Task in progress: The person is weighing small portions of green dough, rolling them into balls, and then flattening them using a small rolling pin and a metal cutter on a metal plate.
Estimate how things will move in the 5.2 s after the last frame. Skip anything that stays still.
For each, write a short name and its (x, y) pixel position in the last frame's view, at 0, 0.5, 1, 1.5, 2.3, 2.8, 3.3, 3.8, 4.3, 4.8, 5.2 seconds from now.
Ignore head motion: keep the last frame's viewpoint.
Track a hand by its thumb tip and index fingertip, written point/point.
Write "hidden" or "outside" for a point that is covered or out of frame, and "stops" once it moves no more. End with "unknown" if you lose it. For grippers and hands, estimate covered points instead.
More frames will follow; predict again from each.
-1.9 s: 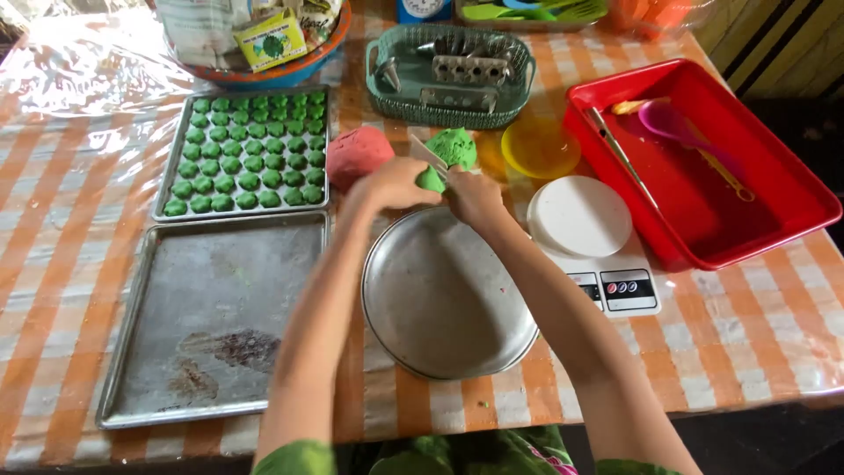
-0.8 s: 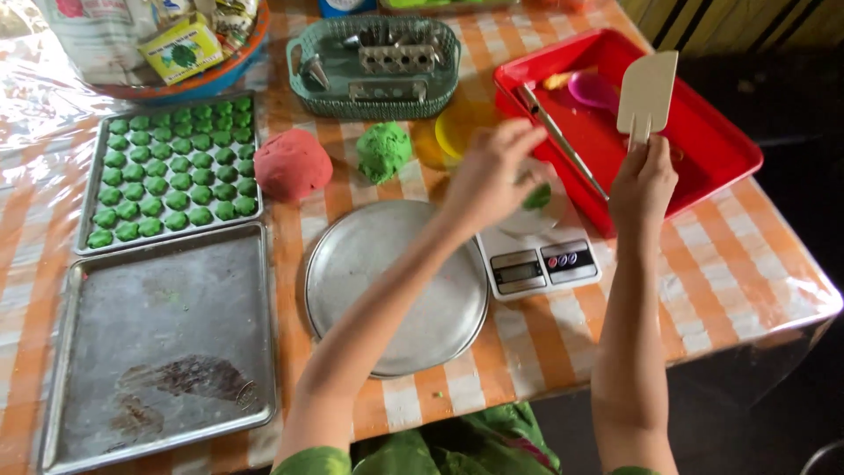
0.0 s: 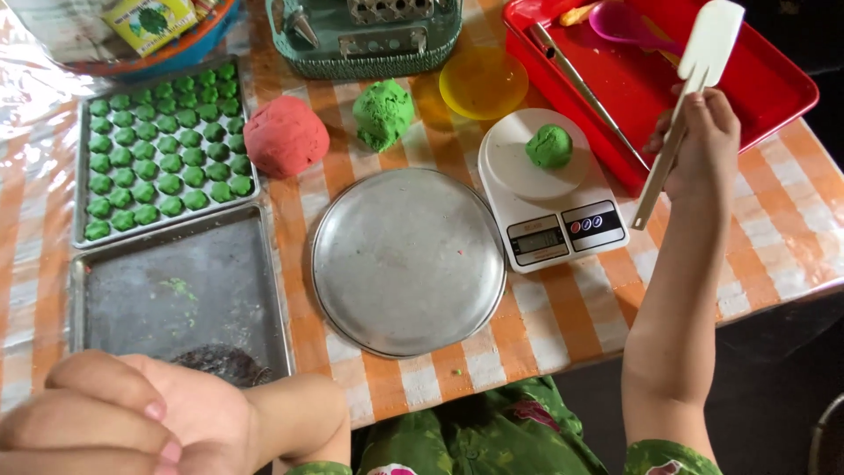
white plastic spatula: (687, 108) (720, 92) (468, 118) (428, 137) (416, 143) (522, 36) (682, 111) (682, 120) (682, 121) (741, 130) (815, 140)
small bit of green dough: hidden hidden hidden hidden (384, 143) (443, 144) (518, 146) stops
left hand: (167, 458)/(173, 473) (337, 63)/(330, 39) (401, 129)/(356, 99) (375, 136)/(365, 133) (372, 143)/(366, 150) (449, 134)/(449, 134) (516, 121)/(508, 129) (206, 366)/(215, 376) (142, 319)/(157, 318) (365, 108)/(335, 72) (404, 148)/(354, 117)
right hand: (692, 94)/(677, 97) (707, 87)/(724, 64) (477, 138)/(456, 120) (414, 133)/(424, 133) (410, 136)/(410, 139) (520, 45)/outside (674, 111)/(673, 98) (662, 109)/(665, 114) (654, 109)/(660, 115) outside (714, 147)/(698, 128)

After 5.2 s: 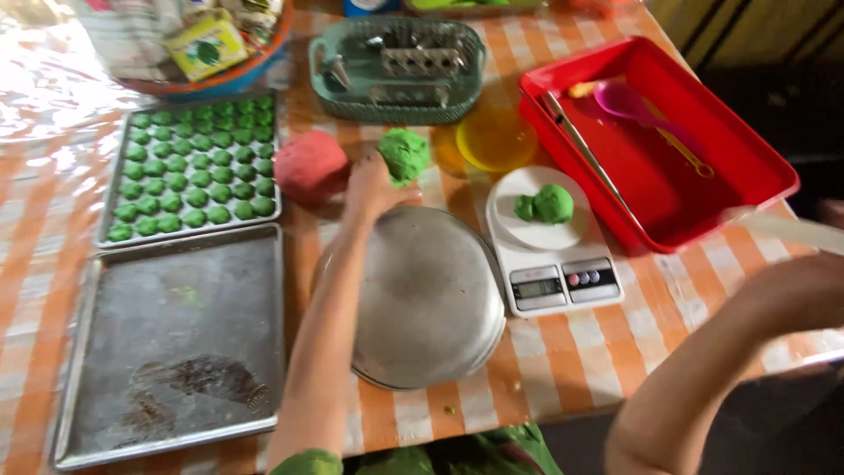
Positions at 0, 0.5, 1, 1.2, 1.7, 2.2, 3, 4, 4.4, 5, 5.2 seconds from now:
white plastic spatula: (804, 234) (435, 186) (414, 190) (405, 197) (644, 115) (716, 202) (798, 231) (679, 203) (640, 173) stops
round portion of green dough: (553, 205) (553, 205) (553, 205) (553, 205) (553, 205) (553, 205) (553, 205) (559, 203) (497, 191) (392, 235) (408, 213)
tiny bit of green dough: hidden hidden hidden (384, 193) (502, 168) (554, 178) (554, 178) hidden hidden hidden hidden
left hand: (423, 194)/(379, 160) (388, 188)/(385, 182) (395, 186)/(387, 184) (378, 199)/(379, 197) (502, 180)/(514, 160) (522, 157)/(523, 158) (165, 346)/(225, 336) (575, 214)/(563, 184) (522, 179)/(533, 150) (353, 183)/(353, 138) (438, 201)/(434, 173)
right hand: (713, 228)/(698, 209) (443, 201)/(433, 169) (424, 208)/(414, 178) (403, 206)/(400, 175) (633, 115)/(632, 101) (703, 209)/(728, 180) (777, 239)/(780, 216) (688, 199)/(689, 183) (569, 209)/(585, 155) (426, 213)/(379, 165) (436, 200)/(445, 124)

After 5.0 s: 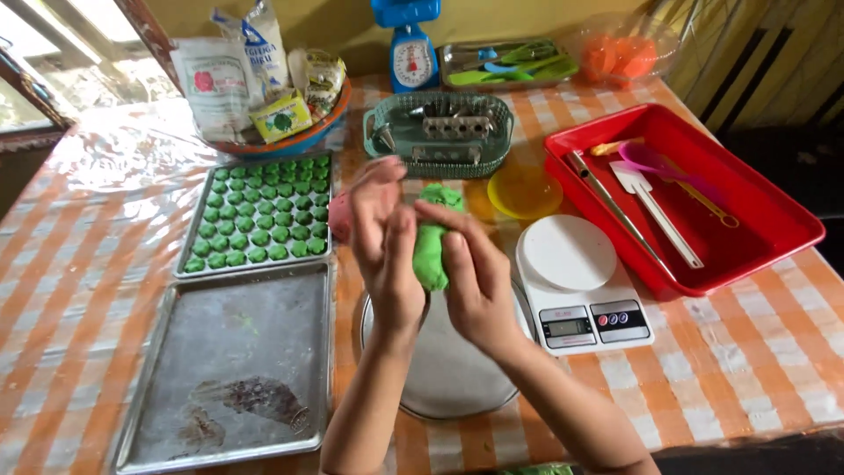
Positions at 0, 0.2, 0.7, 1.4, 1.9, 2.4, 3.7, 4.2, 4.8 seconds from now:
round portion of green dough: (431, 253) (443, 235) (451, 266) (521, 234) (441, 322) (436, 309) (424, 268) (437, 261) (439, 295)
left hand: (406, 206)/(405, 176) (469, 224)/(466, 204) (417, 210)/(447, 196) (518, 309)/(545, 222) (405, 266)/(431, 289) (337, 230)/(370, 212) (440, 252)/(450, 232) (417, 243)/(465, 236) (454, 307)/(438, 254)
right hand: (459, 234)/(423, 197) (468, 223)/(475, 165) (433, 302)/(431, 202) (529, 235)/(529, 184) (433, 377)/(423, 199) (413, 311)/(401, 274) (465, 313)/(484, 177) (447, 293)/(437, 195) (447, 382)/(442, 264)

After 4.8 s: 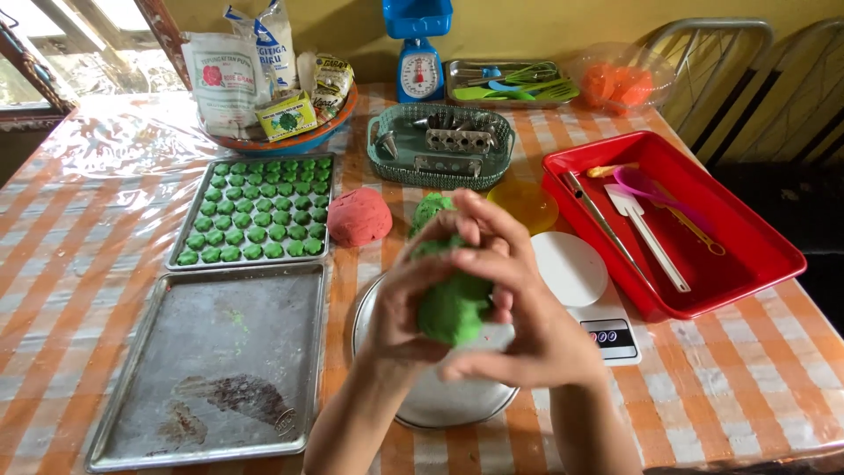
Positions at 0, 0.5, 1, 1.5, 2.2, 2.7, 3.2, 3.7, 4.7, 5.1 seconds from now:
round portion of green dough: (452, 298) (495, 310) (461, 276) (448, 329) (505, 271) (469, 293) (498, 319) (455, 298) (472, 280) (502, 281)
left hand: (467, 310)/(457, 257) (448, 315)/(507, 226) (479, 264)/(488, 203) (445, 262)/(498, 222) (509, 294)/(534, 231) (470, 242)/(479, 189) (530, 351)/(540, 229) (418, 226)/(438, 294) (499, 250)/(501, 236) (462, 264)/(453, 165)
right hand: (456, 385)/(461, 267) (512, 345)/(494, 276) (505, 246)/(480, 218) (486, 274)/(474, 325) (567, 263)/(537, 286) (503, 315)/(512, 226) (506, 268)/(565, 170) (501, 305)/(470, 209) (508, 229)/(496, 174) (556, 234)/(492, 201)

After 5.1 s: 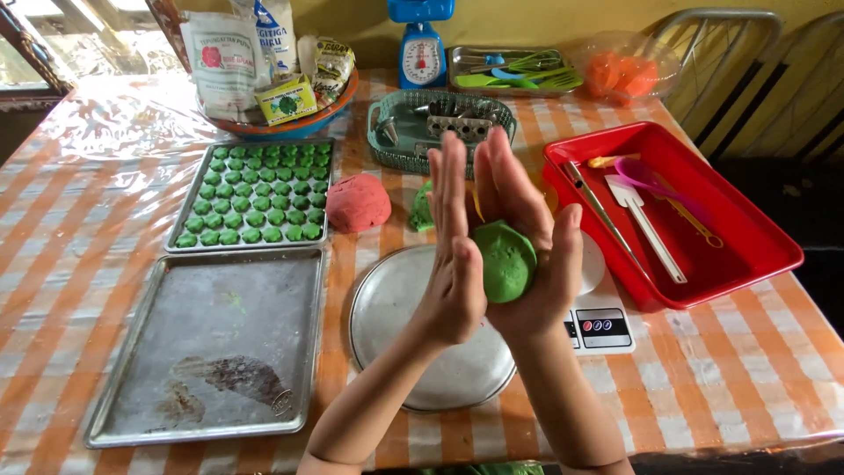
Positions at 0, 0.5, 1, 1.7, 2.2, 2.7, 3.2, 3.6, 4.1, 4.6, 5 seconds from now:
thin steel rolling pin: (608, 222) (608, 222) (608, 222) (608, 222) (608, 222) (608, 222) (639, 173) (437, 287) (413, 293) (428, 285) (429, 290)
round portion of green dough: (501, 261) (460, 270) (446, 248) (433, 300) (418, 295) stops
left hand: (462, 244)/(455, 146) (408, 275)/(370, 150) (457, 340)/(455, 269) (420, 383)/(411, 351) (402, 384)/(398, 348) (405, 382)/(399, 346) (401, 383)/(397, 349) (403, 382)/(399, 350) (404, 383)/(400, 352) (395, 376)/(387, 339) (409, 322)/(385, 263)
right hand: (556, 218)/(494, 184) (484, 207)/(459, 232) (426, 244)/(428, 231) (425, 327)/(419, 304) (427, 320)/(416, 266) (635, 228)/(632, 228) (638, 229)/(646, 224) (473, 340)/(475, 323) (447, 314)/(457, 310) (463, 296)/(455, 277) (469, 299)/(452, 282)

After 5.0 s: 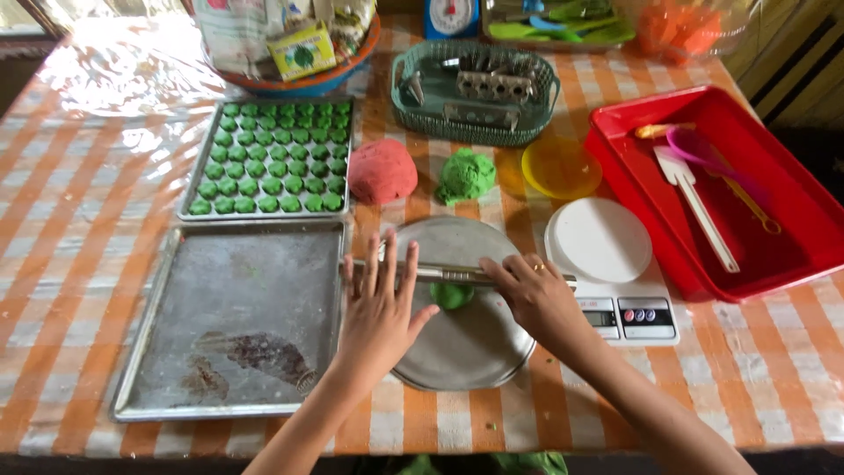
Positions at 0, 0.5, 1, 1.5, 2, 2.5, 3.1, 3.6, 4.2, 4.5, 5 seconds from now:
thin steel rolling pin: (459, 276) (459, 297) (453, 293) (446, 263) (444, 238) (447, 257) (444, 302) (445, 265) (445, 236) (443, 226) (444, 236)
round portion of green dough: (451, 289) (451, 289) (451, 289) (450, 274) stops
round metal plate: (448, 302) (448, 302) (448, 302) (447, 281) stops
left hand: (436, 309)/(413, 246) (443, 369)/(412, 290) (449, 351)/(410, 283) (447, 261)/(425, 219) (430, 193)/(411, 172) (436, 252)/(411, 213) (441, 332)/(412, 280) (424, 234)/(409, 206) (395, 174)/(369, 147) (392, 157)/(365, 134) (413, 185)/(392, 159)
right hand: (500, 285)/(483, 266) (486, 322)/(480, 280) (479, 312)/(481, 277) (463, 247)/(481, 254) (467, 205)/(481, 214) (474, 243)/(477, 233) (482, 311)/(480, 275) (463, 244)/(468, 207) (471, 177)/(493, 142) (473, 163)/(493, 130) (473, 194)/(488, 156)

